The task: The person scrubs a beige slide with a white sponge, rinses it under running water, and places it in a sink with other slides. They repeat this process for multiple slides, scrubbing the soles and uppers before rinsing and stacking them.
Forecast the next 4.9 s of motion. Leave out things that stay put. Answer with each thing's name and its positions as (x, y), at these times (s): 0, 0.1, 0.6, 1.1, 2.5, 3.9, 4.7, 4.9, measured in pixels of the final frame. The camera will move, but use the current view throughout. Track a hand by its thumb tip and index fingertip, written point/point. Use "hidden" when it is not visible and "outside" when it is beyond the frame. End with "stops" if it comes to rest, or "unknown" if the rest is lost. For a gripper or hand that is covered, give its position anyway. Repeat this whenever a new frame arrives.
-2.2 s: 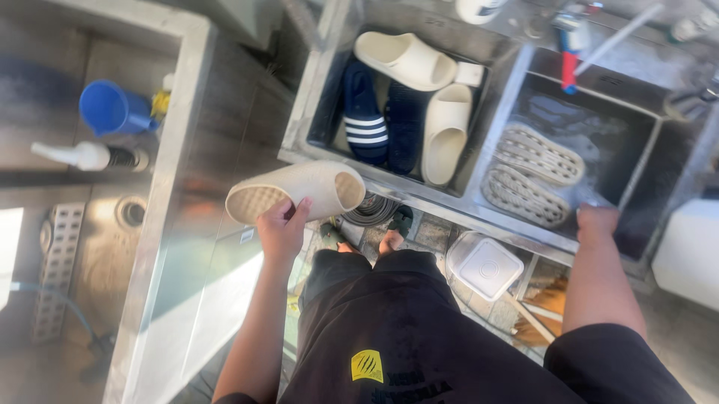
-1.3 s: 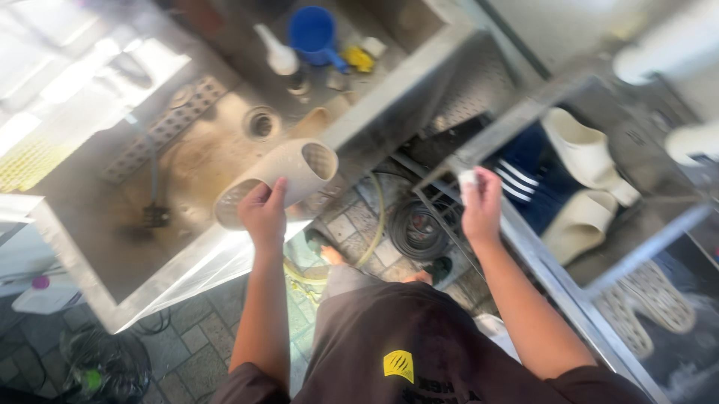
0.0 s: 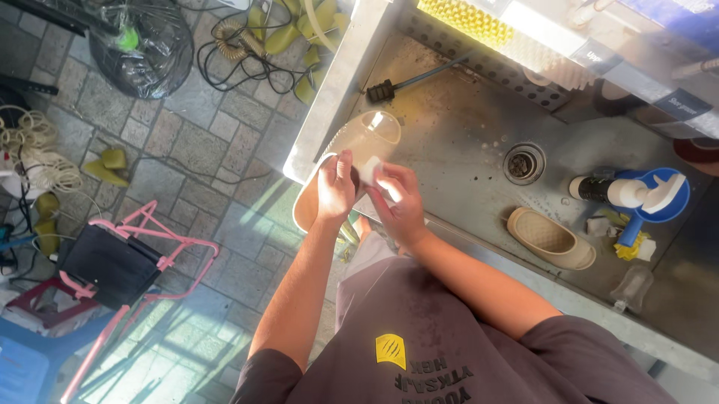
beige slide sandal: (351, 163) (363, 165) (443, 213) (473, 215) (464, 208) (466, 207) stops
small white sponge: (372, 172) (391, 172) (488, 210) (496, 237) (450, 256) (481, 209) (489, 229) (492, 215)
left hand: (346, 155)/(351, 174) (356, 159)/(365, 175) (429, 183)/(436, 196) (486, 199)/(480, 205) (450, 246)/(448, 234) (463, 240)/(444, 236) (475, 235)/(466, 218) (479, 236)/(470, 217)
right hand: (374, 186)/(379, 171) (391, 183)/(396, 172) (488, 219)/(497, 210) (499, 248)/(506, 239) (456, 266)/(457, 259) (482, 220)/(486, 209) (490, 241)/(494, 230) (499, 226)/(496, 215)

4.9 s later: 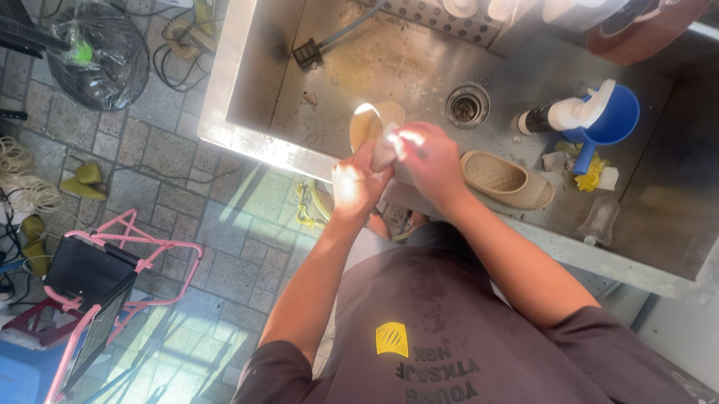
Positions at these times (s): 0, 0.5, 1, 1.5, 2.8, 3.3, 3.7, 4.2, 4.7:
beige slide sandal: (375, 131) (371, 134) (386, 128) (400, 122) (369, 144) stops
small white sponge: (392, 137) (411, 135) (417, 139) (435, 121) (405, 118) (411, 106) (408, 103) (397, 100) (378, 131)
left hand: (392, 166)/(379, 147) (398, 162)/(385, 140) (412, 151)/(420, 132) (425, 135)/(426, 113) (388, 165)/(365, 121) (381, 165)/(358, 124) (377, 162)/(356, 121) (373, 172)/(342, 122) (366, 164)/(342, 120)
right hand: (400, 147)/(397, 136) (420, 136)/(414, 123) (427, 146)/(429, 131) (439, 143)/(441, 131) (407, 142)/(406, 126) (410, 121)/(414, 110) (404, 120)/(401, 105) (402, 115)/(396, 99) (386, 140)/(378, 125)

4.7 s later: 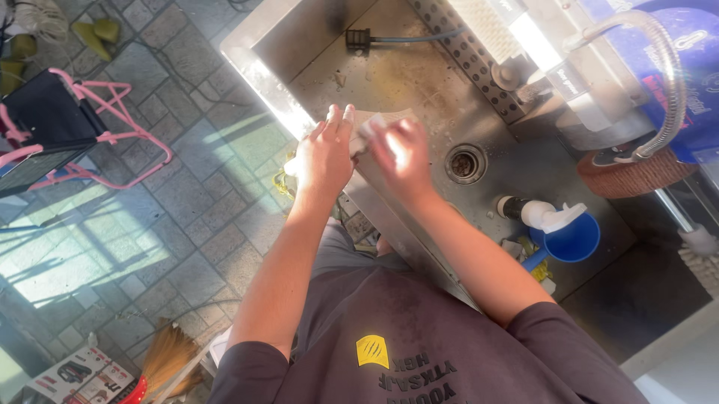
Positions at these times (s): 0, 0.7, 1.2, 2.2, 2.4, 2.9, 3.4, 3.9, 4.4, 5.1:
beige slide sandal: (357, 137) (338, 138) (340, 137) (332, 158) (326, 159) (328, 155) (326, 142) (326, 142) (333, 146) (333, 143)
small white sponge: (371, 130) (353, 131) (350, 124) (348, 128) (354, 131) (354, 161) (343, 172) (342, 166) (345, 122) (338, 156)
left hand: (349, 155)/(349, 105) (331, 175)/(318, 128) (334, 176)/(323, 123) (318, 183)/(314, 147) (303, 168)/(296, 128) (335, 188)/(312, 118) (324, 177)/(299, 107) (320, 181)/(298, 110) (327, 181)/(317, 112) (328, 175)/(311, 110)
right hand: (373, 142)/(374, 125) (357, 145)/(348, 133) (353, 140)/(344, 123) (349, 149)/(344, 133) (361, 152)/(353, 136) (354, 169)/(353, 155) (350, 180)/(343, 172) (345, 181)/(340, 165) (351, 138)/(343, 120) (335, 161)/(334, 151)

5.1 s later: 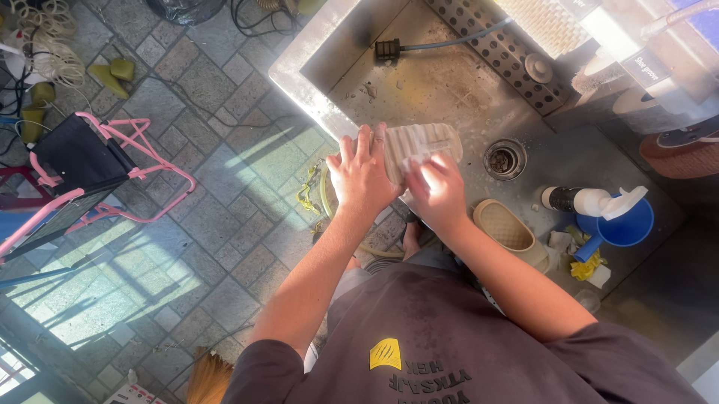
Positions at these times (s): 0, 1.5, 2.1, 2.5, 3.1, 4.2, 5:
beige slide sandal: (402, 154) (410, 153) (420, 156) (421, 159) (422, 155) (408, 154) (404, 162)
small white sponge: (413, 166) (414, 160) (417, 177) (411, 163) (405, 143) (414, 133) (395, 137)
left hand: (398, 185)/(378, 123) (398, 178)/(380, 126) (407, 198)/(384, 134) (398, 196)/(382, 132) (402, 201)/(381, 139) (416, 186)/(389, 144) (411, 191)/(391, 145)
right hand: (410, 171)/(409, 161) (407, 168)/(406, 159) (412, 201)/(411, 180) (410, 173)/(405, 158) (405, 156)/(400, 141) (420, 144)/(415, 133) (405, 143)/(397, 132)

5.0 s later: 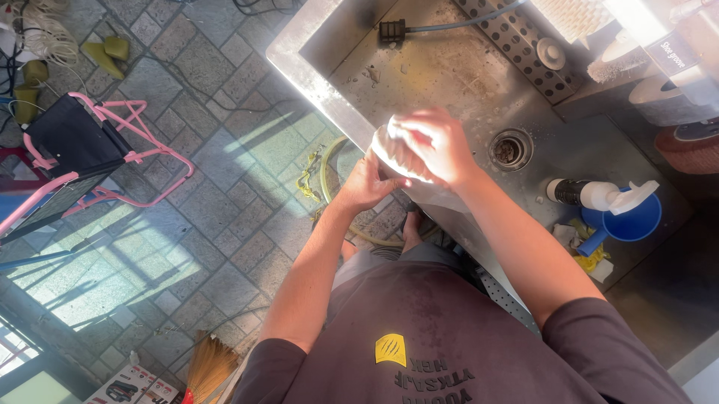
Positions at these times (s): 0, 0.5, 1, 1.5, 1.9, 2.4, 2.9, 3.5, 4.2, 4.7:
beige slide sandal: (404, 153) (407, 153) (437, 168) (420, 153) (425, 137) (400, 139) (464, 158) (488, 171) (491, 171) (439, 156)
small white sponge: (395, 126) (399, 122) (493, 182) (471, 126) (486, 107) (423, 125) (476, 158) (505, 174) (509, 147) (493, 142)
left hand: (411, 183)/(391, 134) (411, 180)/(397, 143) (420, 163)/(408, 166) (391, 152)/(400, 166) (383, 152)/(393, 157) (417, 161)/(416, 157) (474, 186)/(472, 162) (484, 212)/(488, 199) (494, 202)/(482, 190) (431, 157)/(421, 151)
right hand: (406, 132)/(397, 120) (413, 131)/(402, 118) (497, 187)/(497, 176) (469, 133)/(475, 121) (488, 113)/(506, 103) (420, 143)/(431, 128) (487, 168)/(482, 161) (513, 188)/(509, 173) (507, 165)/(513, 153) (481, 155)/(491, 149)

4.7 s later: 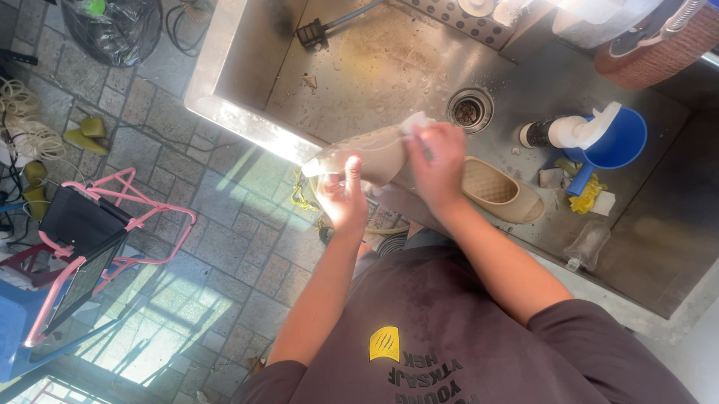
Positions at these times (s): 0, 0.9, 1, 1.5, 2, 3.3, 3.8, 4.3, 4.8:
beige slide sandal: (366, 156) (343, 163) (341, 164) (332, 168) (340, 165) (471, 401) outside outside hidden
small white sponge: (415, 125) (373, 110) (371, 110) (380, 135) (393, 144) outside outside outside outside
left hand: (356, 161)/(349, 156) (318, 169)/(314, 160) (314, 166)/(305, 159) (339, 205)/(297, 148) (332, 199)/(305, 140) outside/(448, 380) outside outside outside
right hand: (409, 141)/(414, 133) (384, 116)/(381, 111) (382, 114)/(377, 106) (385, 153)/(380, 142) (409, 156)/(397, 147) outside outside outside outside

